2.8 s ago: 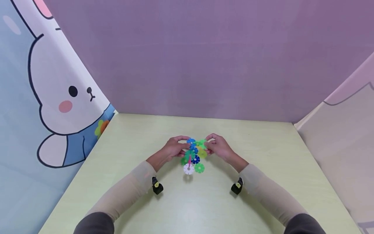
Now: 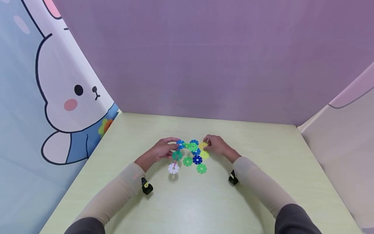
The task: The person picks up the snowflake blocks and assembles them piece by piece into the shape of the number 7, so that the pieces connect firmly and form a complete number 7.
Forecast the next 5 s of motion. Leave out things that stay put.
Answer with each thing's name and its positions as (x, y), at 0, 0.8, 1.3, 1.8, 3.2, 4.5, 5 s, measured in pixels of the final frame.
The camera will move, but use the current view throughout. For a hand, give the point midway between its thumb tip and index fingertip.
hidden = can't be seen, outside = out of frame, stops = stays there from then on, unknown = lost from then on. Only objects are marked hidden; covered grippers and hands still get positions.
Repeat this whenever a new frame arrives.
light green snowflake block: (193, 147) (193, 147) (193, 146) (194, 146) (195, 143) (190, 139) (189, 140)
orange-yellow snowflake block: (203, 146) (205, 145) (203, 147) (203, 147) (201, 143) (197, 140) (197, 141)
right hand: (202, 146) (206, 147) (203, 149) (202, 149) (200, 145) (205, 149) (204, 155)

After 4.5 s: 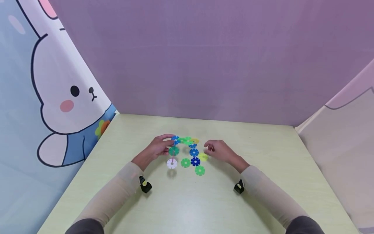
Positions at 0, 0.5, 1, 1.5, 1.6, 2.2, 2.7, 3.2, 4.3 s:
yellow snowflake block: (203, 157) (203, 157) (202, 156) (204, 156) (204, 156) (205, 151) (205, 145) (205, 143) (204, 142)
right hand: (203, 150) (202, 156) (201, 157) (204, 156) (204, 155) (204, 149) (206, 143) (206, 141) (205, 140)

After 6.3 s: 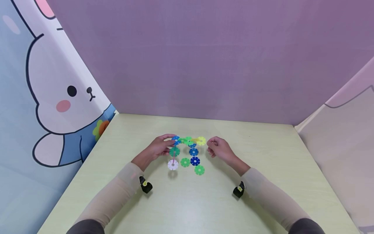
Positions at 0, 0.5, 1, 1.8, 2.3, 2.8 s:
light green snowflake block: (199, 170) (199, 170) (199, 170) (199, 170) (200, 166) (204, 155)
right hand: (206, 144) (204, 155) (199, 167) (199, 171) (200, 166) (205, 155)

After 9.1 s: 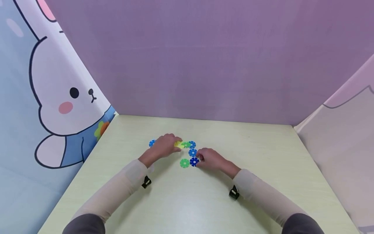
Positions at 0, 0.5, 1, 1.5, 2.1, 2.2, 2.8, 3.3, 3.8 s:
yellow snowflake block: (179, 145) (178, 147) (177, 149) (177, 150) (181, 148) (182, 148) (185, 146) (187, 146) (184, 141)
light green snowflake block: (186, 144) (185, 148) (184, 150) (184, 150) (188, 148) (189, 148) (192, 145) (193, 144) (191, 141)
dark blue snowflake block: (195, 162) (195, 162) (194, 166) (197, 163) (198, 149) (198, 149) (199, 146) (199, 145) (197, 141)
left hand: (180, 146) (179, 149) (179, 151) (178, 152) (182, 150) (183, 150) (186, 148) (188, 147) (186, 143)
right hand: (195, 162) (194, 165) (192, 167) (196, 161) (199, 148) (200, 148) (200, 145) (201, 145) (199, 141)

